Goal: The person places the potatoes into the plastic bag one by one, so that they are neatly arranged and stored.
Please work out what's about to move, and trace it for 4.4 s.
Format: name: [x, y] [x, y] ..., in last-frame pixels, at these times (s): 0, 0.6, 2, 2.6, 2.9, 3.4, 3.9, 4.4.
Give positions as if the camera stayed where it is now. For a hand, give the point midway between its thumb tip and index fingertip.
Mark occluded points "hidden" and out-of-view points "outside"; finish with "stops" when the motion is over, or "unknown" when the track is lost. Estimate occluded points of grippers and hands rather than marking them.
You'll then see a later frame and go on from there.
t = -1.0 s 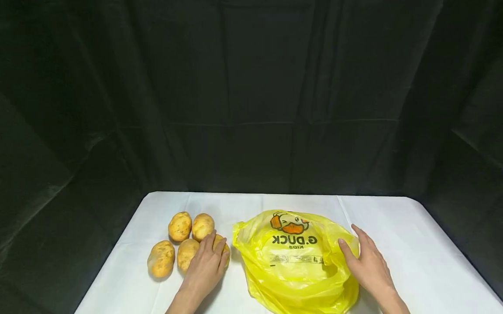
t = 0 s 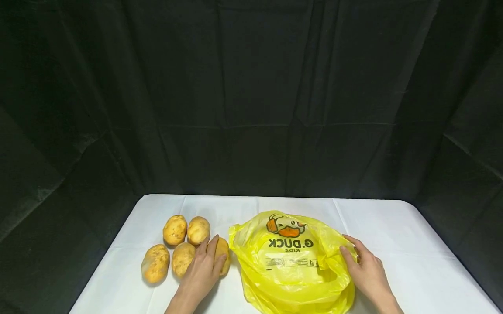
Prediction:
yellow-brown potato: [219, 256] [221, 257] [219, 242] [226, 244] [235, 246] [243, 248] [249, 250] [259, 250]
left hand: [232, 241] [233, 243] [228, 231] [235, 231] [241, 232] [249, 232] [256, 234] [265, 233]

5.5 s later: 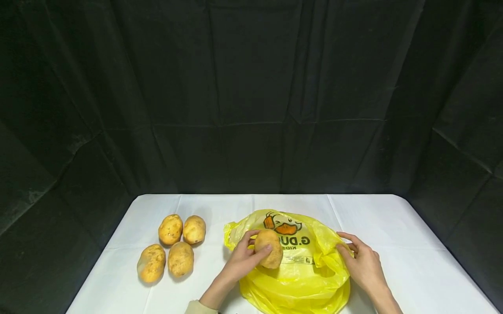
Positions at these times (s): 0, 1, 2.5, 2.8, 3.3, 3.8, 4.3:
yellow-brown potato: [269, 249] [276, 247] [290, 239] [292, 237] stops
left hand: [275, 233] [283, 233] [295, 225] stops

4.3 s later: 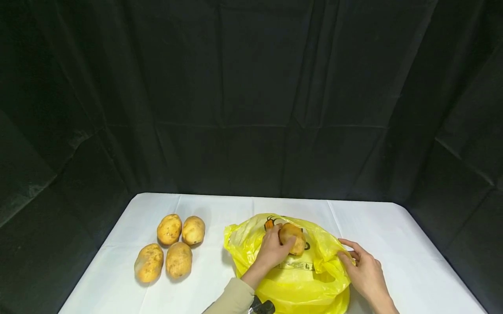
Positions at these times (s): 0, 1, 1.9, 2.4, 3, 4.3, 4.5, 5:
left hand: [296, 226] [293, 228] [268, 231] [242, 219] [216, 213] [208, 220] [208, 218] [212, 218]

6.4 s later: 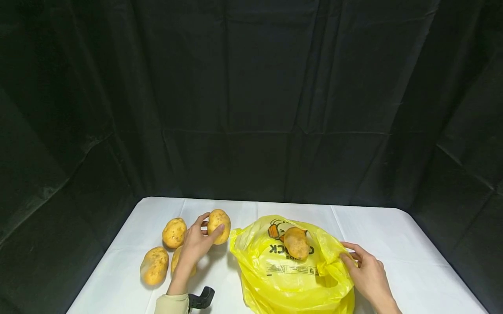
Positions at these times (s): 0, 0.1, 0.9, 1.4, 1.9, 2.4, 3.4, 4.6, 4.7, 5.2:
yellow-brown potato: [219, 227] [221, 227] [224, 223] [229, 225] [235, 229] [239, 229] [249, 229] [264, 238] [264, 239] [269, 241]
left hand: [227, 217] [229, 217] [231, 213] [236, 216] [242, 218] [245, 218] [254, 218] [270, 226] [271, 226] [275, 229]

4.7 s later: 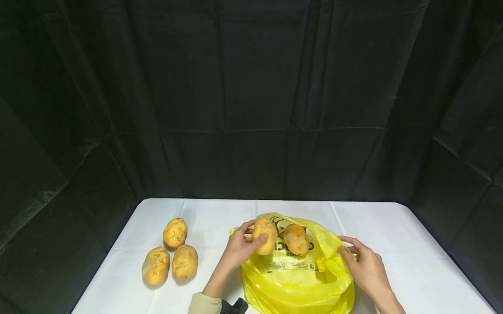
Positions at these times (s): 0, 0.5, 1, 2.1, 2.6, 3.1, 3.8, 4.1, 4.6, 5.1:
left hand: [270, 224] [275, 226] [275, 227] [275, 224] [278, 225] [277, 225] [276, 227] [274, 232] [267, 234] [257, 232]

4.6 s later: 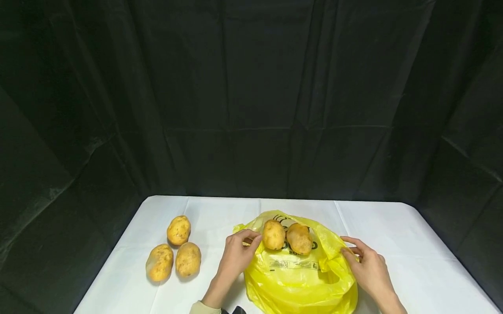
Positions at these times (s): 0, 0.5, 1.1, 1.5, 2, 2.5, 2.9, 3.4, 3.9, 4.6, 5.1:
yellow-brown potato: [188, 260] [188, 260] [188, 260] [188, 260] [188, 260] [196, 256] [199, 256] [202, 260] [204, 258] [220, 250] [232, 245]
left hand: [270, 233] [260, 231] [241, 232] [214, 231] [202, 238] [208, 236] [213, 239] [216, 243] [217, 242] [230, 235] [240, 230]

